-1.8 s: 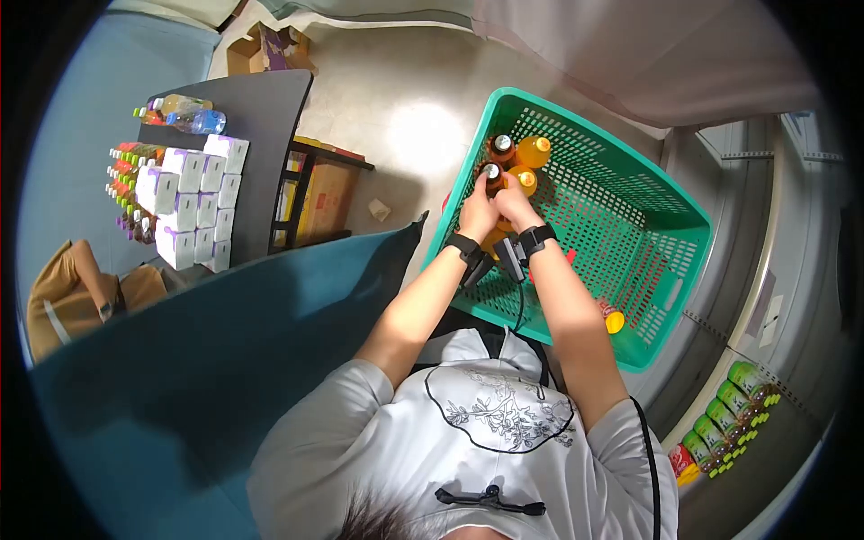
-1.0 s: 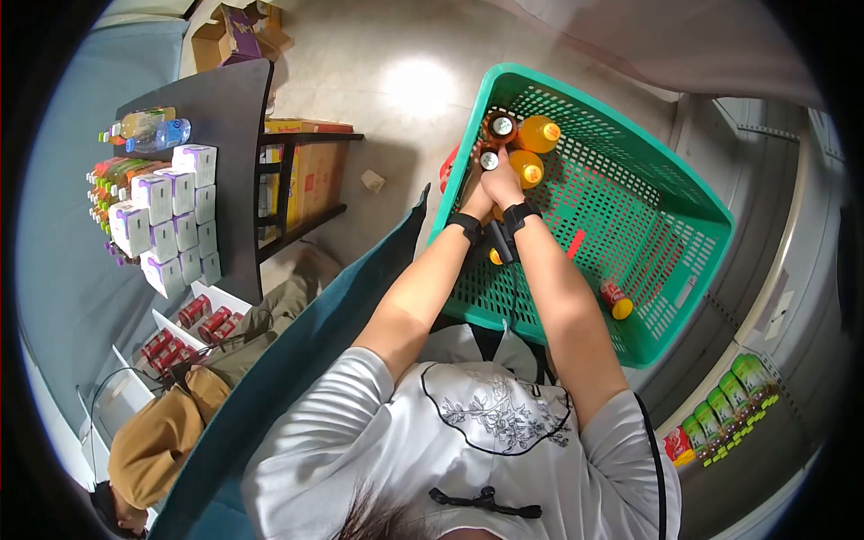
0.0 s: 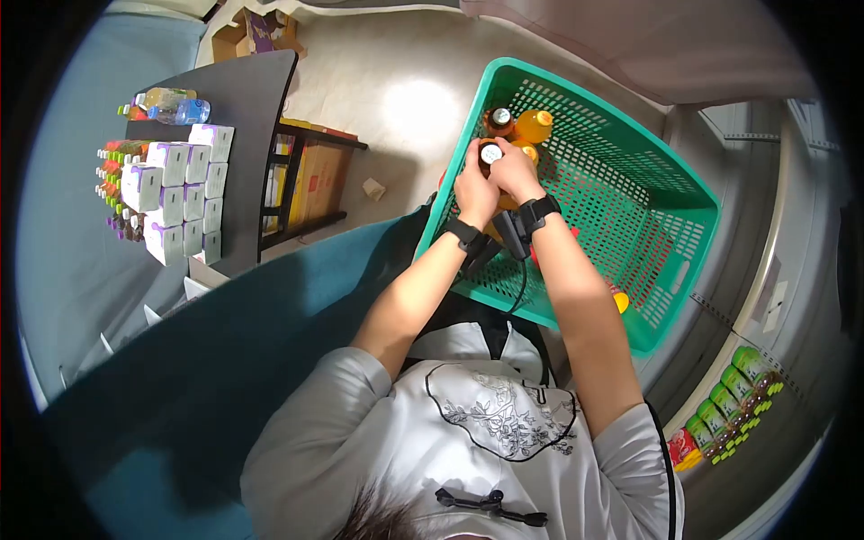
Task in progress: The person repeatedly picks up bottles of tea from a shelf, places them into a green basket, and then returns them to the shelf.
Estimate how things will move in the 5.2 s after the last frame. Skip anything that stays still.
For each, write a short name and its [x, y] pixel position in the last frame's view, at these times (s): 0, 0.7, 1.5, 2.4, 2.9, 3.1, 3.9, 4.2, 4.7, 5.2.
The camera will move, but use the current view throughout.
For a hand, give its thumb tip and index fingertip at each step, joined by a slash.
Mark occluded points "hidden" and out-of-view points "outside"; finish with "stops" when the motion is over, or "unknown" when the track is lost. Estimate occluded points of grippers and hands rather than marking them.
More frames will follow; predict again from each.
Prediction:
amber tea bottle with white cap: [490, 161] [588, 367] [625, 539] outside outside outside stops
left hand: [497, 171]/[476, 142] [563, 330]/[574, 283] [618, 503]/[655, 497] outside outside outside outside outside outside outside
right hand: [494, 160]/[497, 141] [599, 343]/[610, 293] [618, 518]/[645, 518] outside outside outside outside outside outside outside

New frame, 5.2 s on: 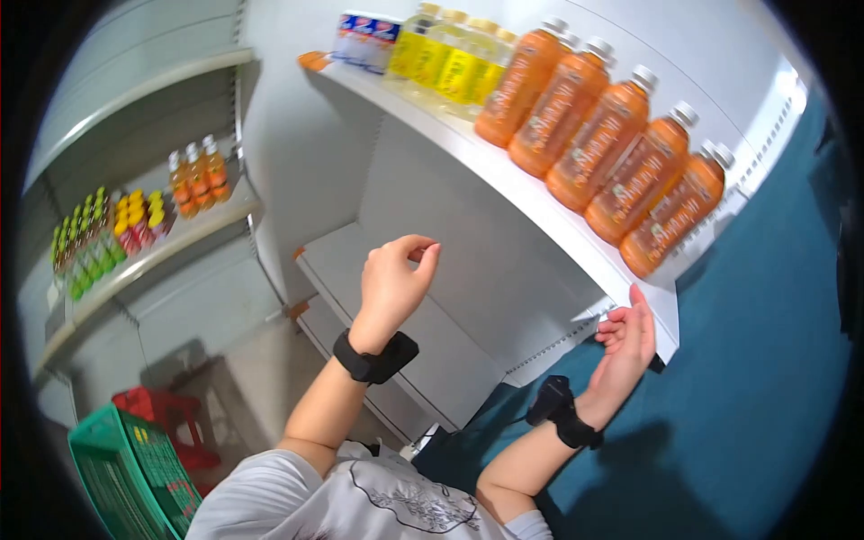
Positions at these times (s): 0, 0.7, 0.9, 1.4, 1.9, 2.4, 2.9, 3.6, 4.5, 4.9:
left hand: [434, 248]/[429, 247] [306, 272]/[306, 276] [257, 258]/[261, 263] [150, 241]/[156, 245] [145, 236]/[152, 239] [202, 182]/[208, 187] [290, 153]/[295, 160] [295, 134]/[306, 132] [255, 157]/[265, 152] [251, 153]/[267, 144]
right hand: [645, 309]/[643, 289] [572, 265]/[597, 243] [525, 253]/[550, 241] [289, 183]/[313, 171] [274, 157]/[305, 145] [335, 114]/[377, 104] [383, 114]/[422, 108] [343, 94]/[359, 90] [247, 68]/[251, 78] [250, 117]/[252, 131]

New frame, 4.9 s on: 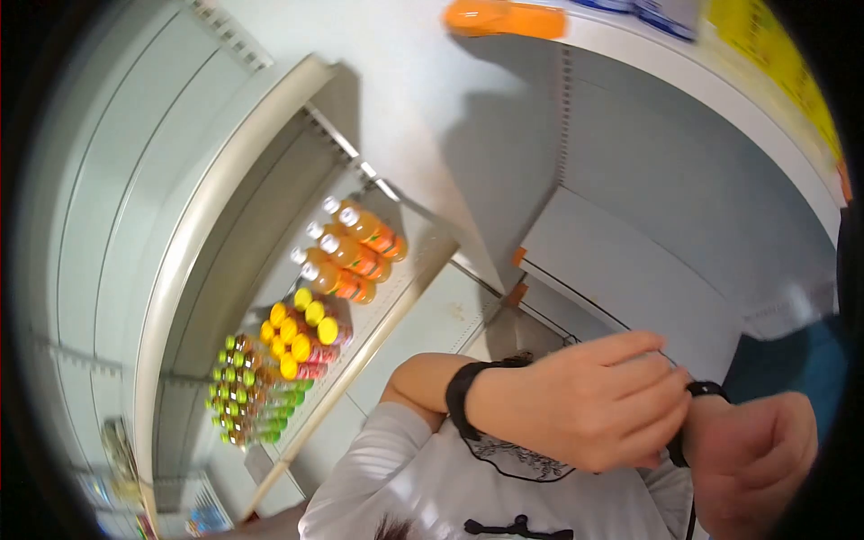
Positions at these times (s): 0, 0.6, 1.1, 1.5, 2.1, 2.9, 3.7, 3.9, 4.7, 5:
left hand: [660, 442]/[675, 393] [643, 389]/[664, 364] [670, 424]/[672, 389] [682, 422]/[680, 381] [680, 445]/[688, 388] [665, 465]/[681, 399] [653, 457]/[676, 402] [652, 459]/[676, 411] [656, 418]/[667, 398] [653, 408]/[653, 390]

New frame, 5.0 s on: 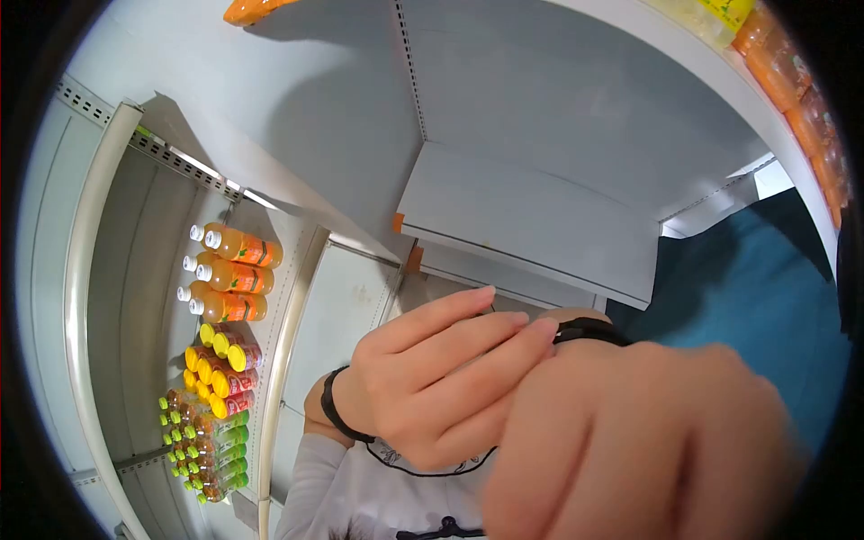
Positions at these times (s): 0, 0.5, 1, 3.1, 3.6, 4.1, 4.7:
left hand: [522, 373]/[514, 350] [527, 361]/[514, 332] [517, 330]/[517, 305] unknown

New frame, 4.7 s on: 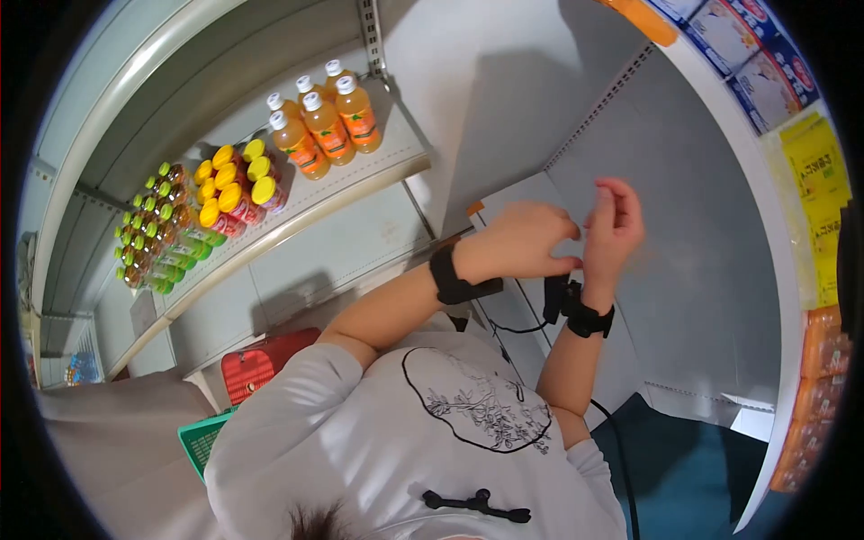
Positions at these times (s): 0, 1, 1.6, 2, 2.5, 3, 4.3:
left hand: [570, 263]/[570, 241] [553, 203]/[561, 194] [528, 199]/[522, 196] [523, 202]/[514, 201] unknown
right hand: [605, 192]/[600, 184] [575, 209]/[567, 205] [669, 242]/[669, 225] unknown

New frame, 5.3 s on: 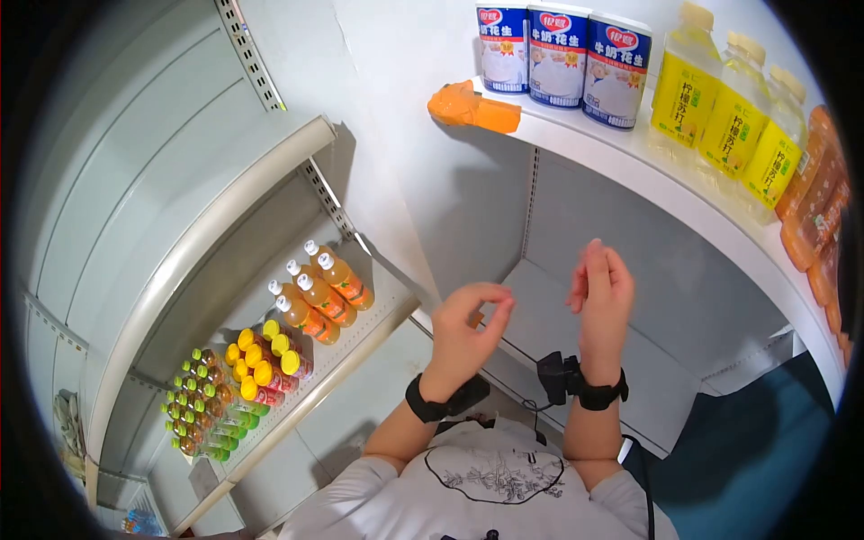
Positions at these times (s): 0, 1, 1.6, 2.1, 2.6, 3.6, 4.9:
left hand: [510, 308]/[508, 299] [482, 323]/[482, 311] [406, 381]/[407, 372] [274, 406]/[279, 407] [244, 423]/[244, 425] [242, 406]/[250, 412] [255, 385]/[259, 385]
right hand: [588, 248]/[584, 269] [506, 309]/[496, 317] [423, 373]/[413, 377] [318, 377]/[323, 373] [275, 376]/[278, 359] [288, 315]/[286, 292] [305, 299]/[300, 275]

